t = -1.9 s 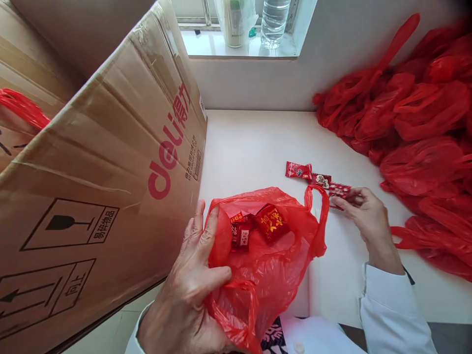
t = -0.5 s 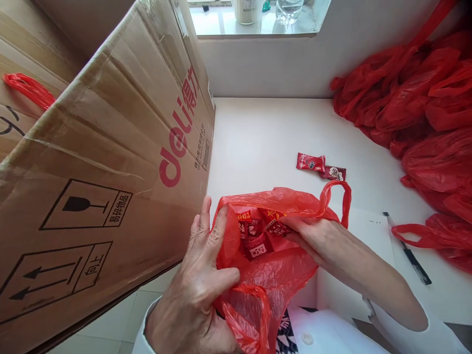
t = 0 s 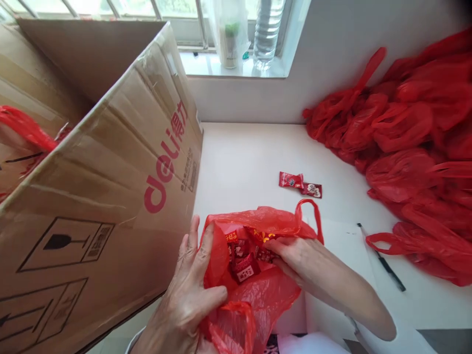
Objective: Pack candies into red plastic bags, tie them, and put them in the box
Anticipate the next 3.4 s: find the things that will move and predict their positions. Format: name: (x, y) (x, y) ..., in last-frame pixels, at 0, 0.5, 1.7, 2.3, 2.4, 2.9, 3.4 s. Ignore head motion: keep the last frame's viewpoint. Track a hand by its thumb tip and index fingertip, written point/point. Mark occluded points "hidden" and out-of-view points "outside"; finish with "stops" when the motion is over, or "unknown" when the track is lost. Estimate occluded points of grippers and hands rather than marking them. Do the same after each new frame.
red plastic bag: (252, 275) (248, 262) (253, 266) (260, 277) (258, 277) (254, 287) (256, 287)
dark red patterned candy packet: (267, 255) (261, 247) (313, 205) (306, 210) stops
bright red candy packet: (291, 181) (291, 181) (291, 181) (289, 182) (298, 174) (243, 242) (238, 246)
left hand: (232, 318)/(220, 315) (226, 285)/(225, 290) (240, 303)/(218, 311) (228, 332)/(220, 328) (230, 334)/(226, 326) (240, 331)/(228, 338) (243, 334)/(233, 337)
right hand: (278, 255)/(262, 257) (271, 253)/(260, 249) (321, 195)/(314, 193) (285, 180)/(287, 179) (298, 172)/(305, 167) (256, 245)/(254, 244) (257, 244)/(245, 246)

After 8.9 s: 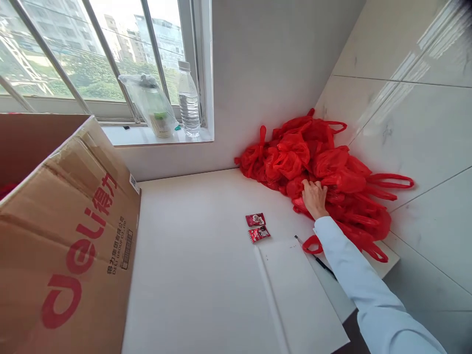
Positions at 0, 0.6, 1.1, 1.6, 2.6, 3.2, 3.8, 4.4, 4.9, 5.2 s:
red plastic bag: (313, 187) (204, 272) (201, 295) (190, 314) (201, 298) (188, 311) (182, 336) (194, 342) (203, 327) (215, 315)
right hand: (299, 190)/(303, 184) (232, 254)/(220, 259) (220, 353)/(185, 343) (208, 296)/(195, 284) (229, 258)/(224, 263) (214, 298)/(200, 274) (250, 271)/(252, 287) (237, 344)/(229, 310) (241, 324)/(263, 306) (240, 285)/(233, 290)

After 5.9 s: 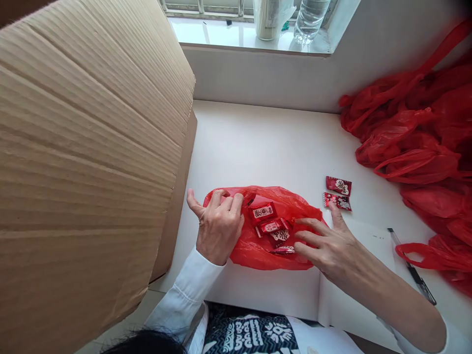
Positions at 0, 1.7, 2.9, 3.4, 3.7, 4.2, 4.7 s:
red plastic bag: (269, 228) (278, 223) (271, 226) (272, 225) (275, 228) (271, 229) (263, 230)
dark red patterned candy packet: (337, 202) (337, 202) (331, 199) (338, 200) (340, 203) (374, 215) (294, 215)
left hand: (236, 209)/(242, 202) (261, 211)/(261, 214) (253, 224)/(262, 221) (252, 222)/(262, 220) (251, 234)/(260, 229) (247, 235)/(253, 228) (241, 249)/(242, 225)
right hand: (320, 240)/(306, 255) (342, 216)/(324, 211) (335, 203)/(337, 196) (338, 204)/(344, 201) (339, 208)/(346, 203) (349, 232)/(346, 218) (305, 223)/(304, 228)

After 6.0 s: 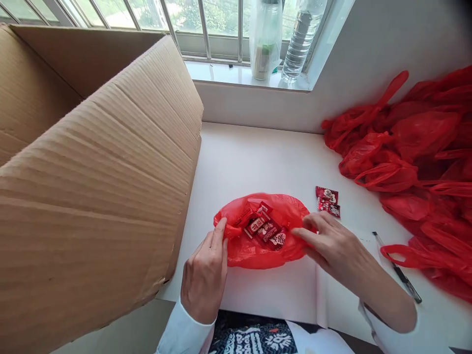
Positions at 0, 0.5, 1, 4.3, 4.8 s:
red plastic bag: (263, 231) (300, 249) hidden hidden hidden
left hand: (220, 239)/(227, 221) (234, 189)/(247, 204) unknown
right hand: (304, 246)/(295, 234) (365, 200)/(368, 196) (316, 256)/(281, 244) (310, 115)/(301, 107) (395, 155)/(408, 148)

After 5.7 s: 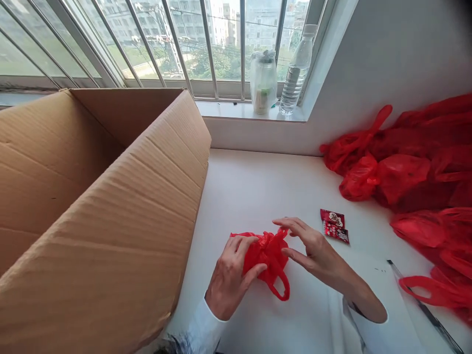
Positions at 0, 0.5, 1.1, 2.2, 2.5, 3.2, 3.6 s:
red plastic bag: (265, 256) (262, 255) (273, 253) (280, 261) (282, 281) (266, 272) (258, 277)
left hand: (265, 262)/(263, 241) (249, 250)/(252, 253) (259, 255)/(272, 260) (244, 283)/(243, 295) (244, 287)/(242, 307) (261, 312)/(258, 278) (249, 286)/(237, 305)
right hand: (285, 247)/(272, 228) (284, 239)/(283, 248) (292, 249)/(280, 250) (353, 241)/(355, 222) unknown

